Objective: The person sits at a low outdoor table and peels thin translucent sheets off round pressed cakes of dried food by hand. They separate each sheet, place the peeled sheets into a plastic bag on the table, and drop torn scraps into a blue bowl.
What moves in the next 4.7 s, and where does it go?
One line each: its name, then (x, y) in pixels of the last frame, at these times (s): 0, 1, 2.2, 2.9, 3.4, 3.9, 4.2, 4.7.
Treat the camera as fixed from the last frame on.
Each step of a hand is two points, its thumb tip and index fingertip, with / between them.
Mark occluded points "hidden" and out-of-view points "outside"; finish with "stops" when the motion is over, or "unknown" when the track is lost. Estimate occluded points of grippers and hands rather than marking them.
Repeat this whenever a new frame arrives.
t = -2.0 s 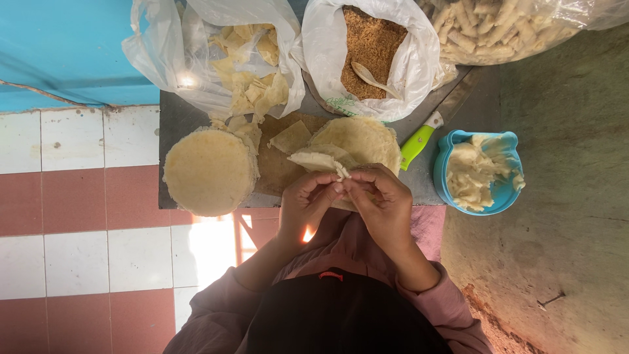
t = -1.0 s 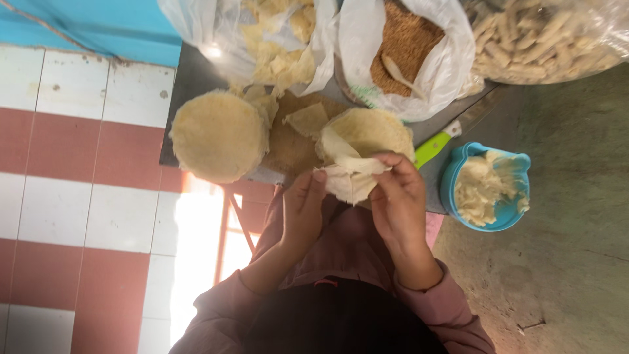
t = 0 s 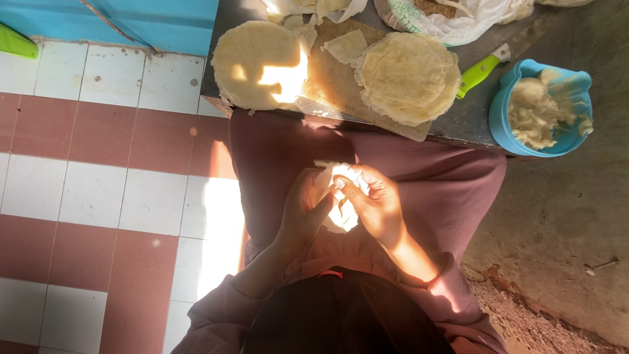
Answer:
thin translucent round sheet: (339, 195) (308, 177) (291, 193) (294, 161) (268, 184) (273, 157) (283, 156) (215, 174)
thin translucent round sheet: (347, 195) (320, 178) (342, 184) (319, 156) (276, 191) (291, 157) (299, 154) (298, 167)
left hand: (330, 197)/(332, 178) (305, 193)/(309, 183) (274, 183)/(286, 176) (258, 151)/(278, 138) (241, 176)/(259, 159) (236, 176)/(258, 153) (264, 161)/(275, 146) (202, 168)/(208, 159)
right hand: (348, 183)/(342, 174) (329, 193)/(324, 181) (363, 175)/(352, 167) (335, 129)/(320, 125) (308, 185)/(292, 211) (311, 169)/(312, 166) (315, 158)/(319, 157) (330, 163)/(335, 159)

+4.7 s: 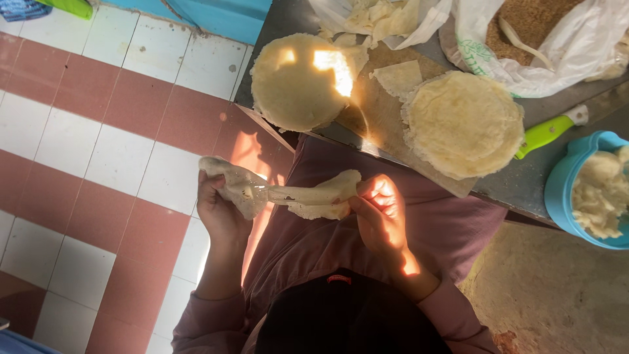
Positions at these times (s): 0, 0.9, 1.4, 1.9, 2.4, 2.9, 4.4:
thin translucent round sheet: (236, 187) (263, 199) (234, 192) (215, 163) (256, 216) (232, 129) (283, 78)
thin translucent round sheet: (322, 197) (301, 213) (315, 191) (308, 164) (325, 177) (307, 108) hidden
left hand: (224, 178)/(231, 171) (252, 210)/(252, 169) (209, 180)/(211, 179) (237, 159)/(206, 137) (305, 199)/(314, 182) (280, 102)/(282, 101) (267, 75)/(276, 61)
right hand: (357, 199)/(363, 197) (303, 218)/(282, 216) (335, 187)/(324, 168) (332, 176)/(323, 162) (323, 167)/(310, 129) (330, 81)/(320, 71) (315, 51)/(312, 24)

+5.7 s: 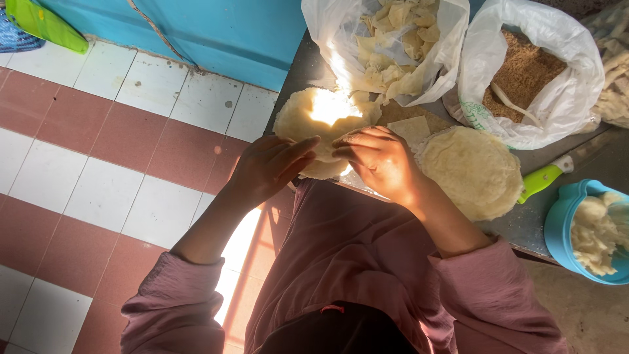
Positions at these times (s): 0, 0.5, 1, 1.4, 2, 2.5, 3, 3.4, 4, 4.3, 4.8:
pale round bunch of stuck sheets: (469, 173) (469, 173) (476, 187) (482, 166) (442, 182) (428, 183) (410, 195) (437, 206) (412, 215) (396, 223) (442, 193)
left hand: (312, 163)/(315, 138) (301, 177)/(308, 161) (403, 194)/(391, 196) (435, 171)/(431, 138) (402, 204)/(408, 184) (387, 197)/(387, 192) (364, 185)/(375, 168) (396, 222)/(411, 190) (376, 216)/(378, 201) (361, 209)/(359, 195) (382, 204)/(389, 202)
right hand: (350, 157)/(336, 153) (438, 210)/(451, 190) (447, 209)/(449, 199) (447, 176)/(449, 170) (418, 196)/(422, 186) (401, 203)/(403, 196) (375, 231)/(377, 224) (399, 220)/(416, 204) (399, 220)/(402, 210) (370, 259)/(390, 212) (451, 193)/(468, 170)

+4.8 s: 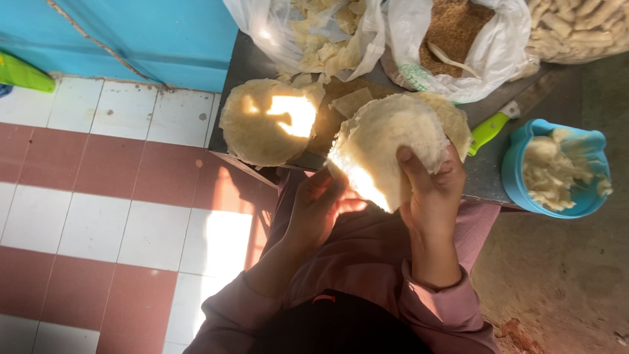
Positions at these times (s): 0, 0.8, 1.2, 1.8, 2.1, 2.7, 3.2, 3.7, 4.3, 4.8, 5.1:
pale round bunch of stuck sheets: (387, 149) (401, 167) (405, 158) (400, 178) (397, 173) (401, 176) (398, 175) (397, 179) (399, 174) (393, 184) (396, 175)
left hand: (343, 176)/(351, 173) (386, 183)/(393, 150) (371, 162)/(390, 135) (376, 202)/(373, 174) (367, 192)/(374, 182) (377, 183)/(376, 176) (371, 179)/(366, 168) (377, 178)/(378, 171) (366, 173)/(368, 165) (384, 184)/(386, 172) (370, 186)/(378, 163)
right hand: (403, 151)/(416, 126) (410, 172)/(409, 159) (374, 206)/(385, 187) (396, 184)/(390, 179) (390, 193)/(395, 179) (401, 179)/(397, 177) (398, 186)/(400, 180) (393, 185)/(392, 175) (409, 180)/(410, 173) (397, 185)/(399, 171) (401, 183)/(406, 169)

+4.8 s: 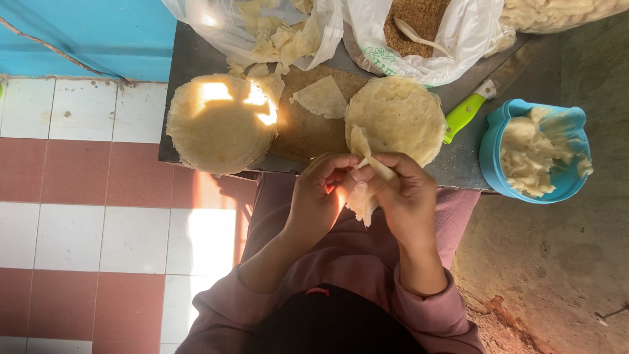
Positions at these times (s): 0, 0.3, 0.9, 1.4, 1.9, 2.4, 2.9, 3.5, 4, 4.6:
thin translucent round sheet: (358, 183) (352, 178) (313, 141) (123, 78) (224, 116) (220, 116) (228, 116) (222, 117) stops
pale round bunch of stuck sheets: (367, 173) (369, 164) (393, 152) (438, 157) (433, 162) (431, 163) (433, 166) (419, 169) (407, 169) (358, 177)
left hand: (357, 175)/(358, 161) (342, 178)/(350, 152) (275, 149)/(292, 149) (109, 73)/(129, 63) (249, 147)/(247, 125) (189, 153)/(206, 139) (202, 98)/(192, 96) (250, 123)/(236, 111) (240, 122)/(248, 115) (351, 199)/(348, 156)
right hand: (371, 174)/(372, 159) (375, 171)/(379, 156) (417, 155)/(414, 139) (467, 152)/(466, 125) (461, 154)/(460, 131) (459, 154)/(459, 131) (458, 159)/(454, 133) (448, 160)/(440, 135) (434, 162)/(427, 137) (361, 182)/(361, 167)

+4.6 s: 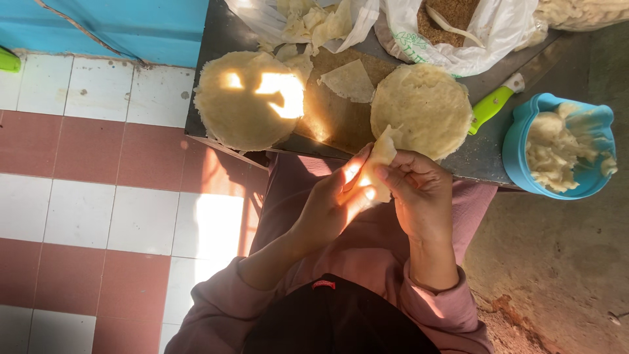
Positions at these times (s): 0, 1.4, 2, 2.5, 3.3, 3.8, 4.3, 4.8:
pale round bunch of stuck sheets: (378, 167) (351, 194) (337, 213) (324, 182) (340, 186) (325, 188) (358, 185) (426, 70)
left hand: (371, 188)/(370, 145) (328, 173)/(338, 164) (328, 204)/(329, 200) (325, 203)/(330, 191) (323, 202)/(322, 199) (314, 188)/(312, 179) (353, 188)/(349, 175) (373, 83)/(378, 57)
right hand: (381, 172)/(382, 157) (378, 179)/(377, 164) (343, 191)/(355, 176) (336, 199)/(332, 186) (359, 170)/(350, 167) (340, 199)/(345, 191) (379, 190)/(385, 180) (489, 59)/(493, 53)

